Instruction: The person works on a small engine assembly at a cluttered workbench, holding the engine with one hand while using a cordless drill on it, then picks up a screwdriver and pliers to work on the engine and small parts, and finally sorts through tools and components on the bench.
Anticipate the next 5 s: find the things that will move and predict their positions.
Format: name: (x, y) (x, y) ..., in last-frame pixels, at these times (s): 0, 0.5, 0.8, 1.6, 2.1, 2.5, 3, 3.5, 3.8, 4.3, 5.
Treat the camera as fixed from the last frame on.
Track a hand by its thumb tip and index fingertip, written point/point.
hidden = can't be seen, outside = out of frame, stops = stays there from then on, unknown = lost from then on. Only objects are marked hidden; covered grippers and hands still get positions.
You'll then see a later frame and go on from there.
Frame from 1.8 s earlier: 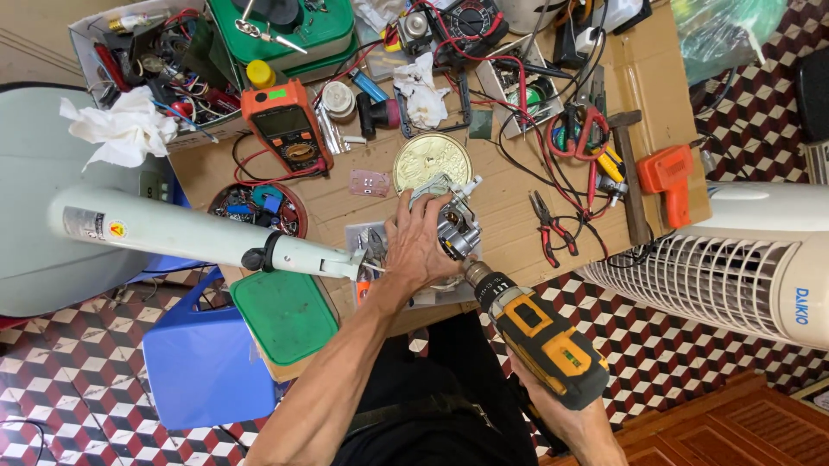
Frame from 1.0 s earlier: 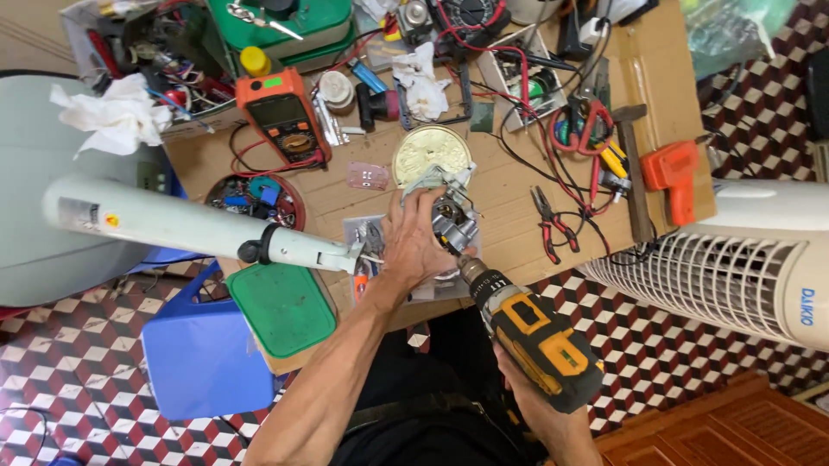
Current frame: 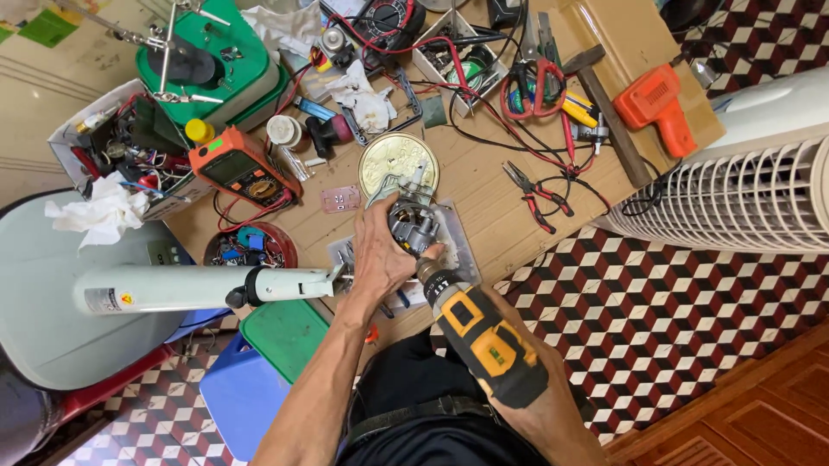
yellow and black cordless drill: (482, 337) (527, 336) (516, 333) (503, 332) (513, 330) (513, 323) (502, 336) (494, 340) (499, 337) (488, 341) (501, 325)
left hand: (442, 254)/(397, 195) (437, 253)/(392, 187) (437, 250)/(391, 184) (436, 247)/(391, 185) (433, 256)/(385, 186) (427, 267)/(384, 186) (427, 249)/(386, 185) (426, 250)/(385, 185) (426, 248)/(386, 183) (431, 248)/(390, 183) (432, 253)/(403, 188)
right hand: (467, 365)/(485, 297) (506, 366)/(501, 346) (494, 367)/(491, 344) (497, 353)/(499, 346) (495, 367)/(487, 350) (495, 356)/(489, 343) (484, 368)/(483, 347) (487, 372)/(485, 353) (495, 370)/(493, 348) (493, 376)/(495, 336) (503, 348)/(515, 268)

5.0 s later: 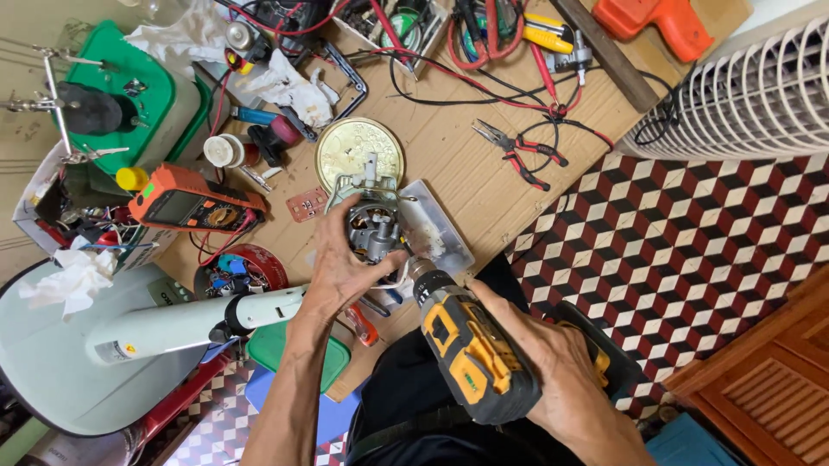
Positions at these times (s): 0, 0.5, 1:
yellow and black cordless drill: (466, 343) (472, 335) (475, 325)

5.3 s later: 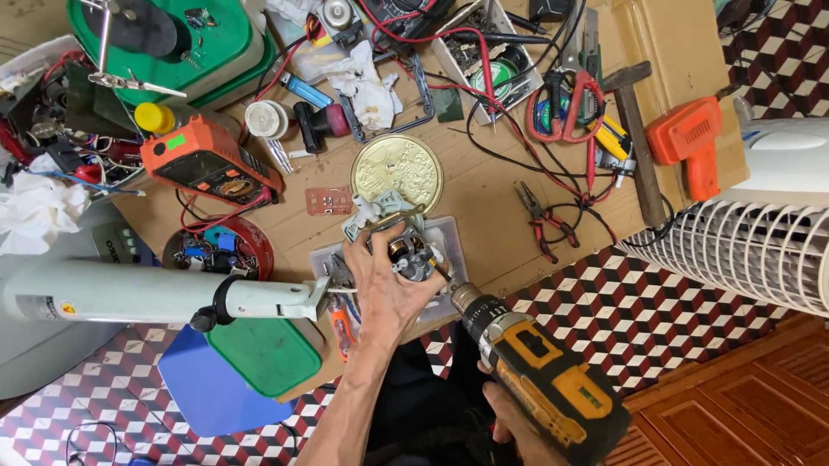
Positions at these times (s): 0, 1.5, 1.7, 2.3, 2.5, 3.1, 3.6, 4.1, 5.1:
metal fan motor assembly: (404, 249) (391, 237) (393, 234) (399, 243) (406, 253) (397, 243) (398, 255) (383, 247) (383, 247)
small open box of parts: (486, 61) (486, 61) (486, 61) (486, 61) (486, 61) (486, 61) (486, 61) (486, 61) (464, 93)
left hand: (439, 270)/(397, 224) (441, 263)/(387, 221) (443, 257)/(380, 220) (450, 257)/(372, 231) (461, 263)/(377, 241) (450, 264)/(365, 230) (400, 249)/(334, 226) (395, 243)/(338, 256) (460, 126)/(437, 131)

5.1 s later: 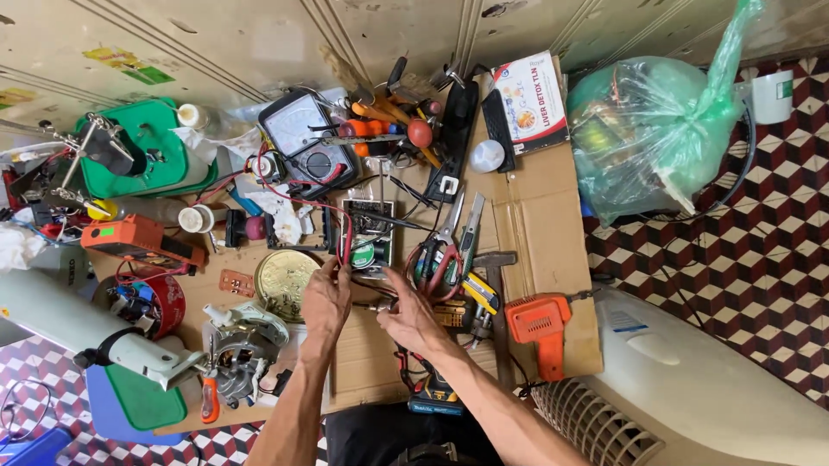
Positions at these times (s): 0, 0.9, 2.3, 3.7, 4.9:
large orange screwdriver with metal cap: (352, 129) (352, 129) (352, 129) (363, 115) (426, 211)
left hand: (346, 266)/(335, 259) (340, 93)/(314, 72) (357, 159)/(350, 141) (352, 120)/(344, 105) (384, 344)/(353, 305)
right hand: (382, 315)/(389, 264) (440, 131)/(439, 106) (429, 127)/(432, 80) (438, 270)/(440, 239) (373, 297)/(387, 243)

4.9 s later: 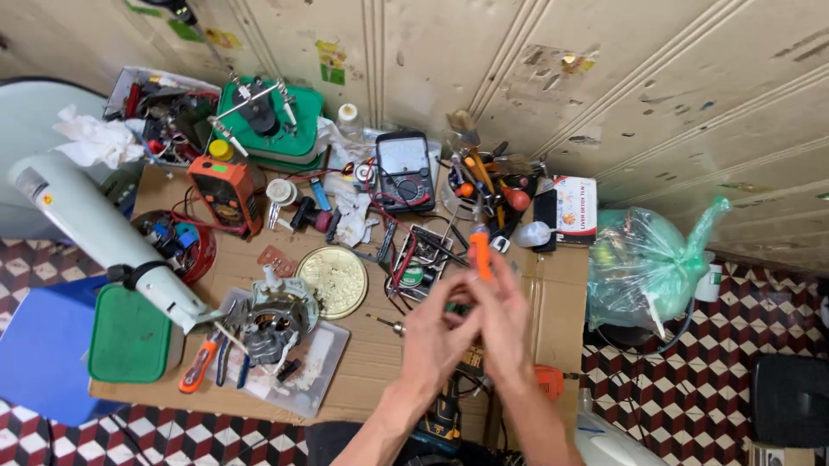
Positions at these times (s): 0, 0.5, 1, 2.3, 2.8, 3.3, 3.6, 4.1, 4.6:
slim orange-handled screwdriver: (201, 361) (201, 361) (201, 361) (224, 332) (225, 335) (340, 438) (370, 454) (472, 436) (466, 437)
large orange screwdriver with metal cap: (481, 252) (527, 154) stops
left hand: (482, 309)/(466, 274) (376, 377)/(366, 350) (403, 391)/(393, 374) (190, 357)/(178, 348) (96, 408)/(122, 389) (179, 350)/(197, 328) (235, 371)/(251, 349) (250, 377)/(263, 355) (370, 394)/(375, 379)
right hand: (475, 277)/(484, 248) (523, 155)/(538, 141) (531, 177)/(541, 160) (380, 350)/(400, 343) (145, 368)/(160, 366) (277, 455)/(282, 452) outside (444, 439)/(446, 441) (454, 436)/(456, 434)

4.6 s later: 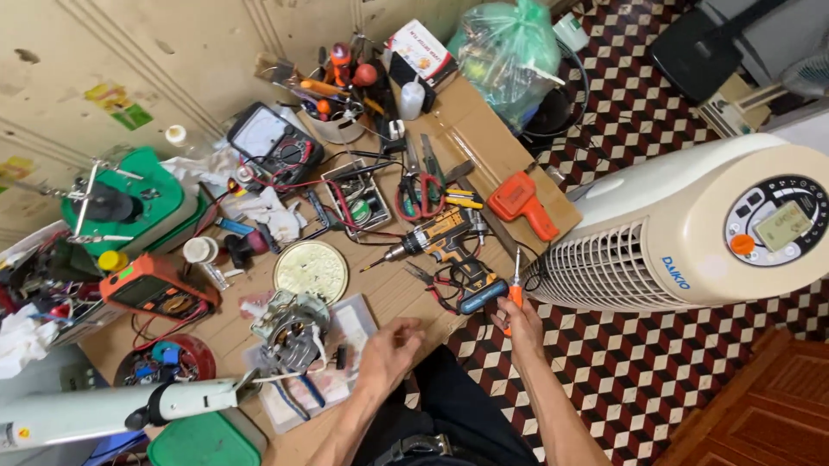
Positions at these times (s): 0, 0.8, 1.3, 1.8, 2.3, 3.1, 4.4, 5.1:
yellow and black cordless drill: (446, 242) (442, 264) (440, 263) (447, 241) (439, 251) stops
metal fan motor assembly: (293, 333) (293, 333) (293, 333) (293, 333) (293, 333) (289, 357) (293, 349) (290, 349)
slim orange-handled screwdriver: (514, 298) (508, 277) (497, 223) (522, 250) (374, 328) (326, 399) (317, 394) (303, 390)
small gray metal motor part: (475, 223) (475, 223) (475, 197) (489, 209) (475, 223) stops
left hand: (417, 334)/(411, 324) (462, 300)/(444, 301) (468, 294)/(445, 295) (473, 266)/(446, 267) (295, 393)/(284, 389) (305, 395)/(249, 345) (309, 384)/(250, 336) (302, 382)/(246, 336)
right hand: (501, 300)/(502, 299) (511, 291)/(510, 287) (496, 235)/(503, 228) (520, 266)/(520, 259) (383, 340)/(380, 318) (322, 410)/(331, 381) (314, 396)/(323, 378) (299, 404)/(314, 376)

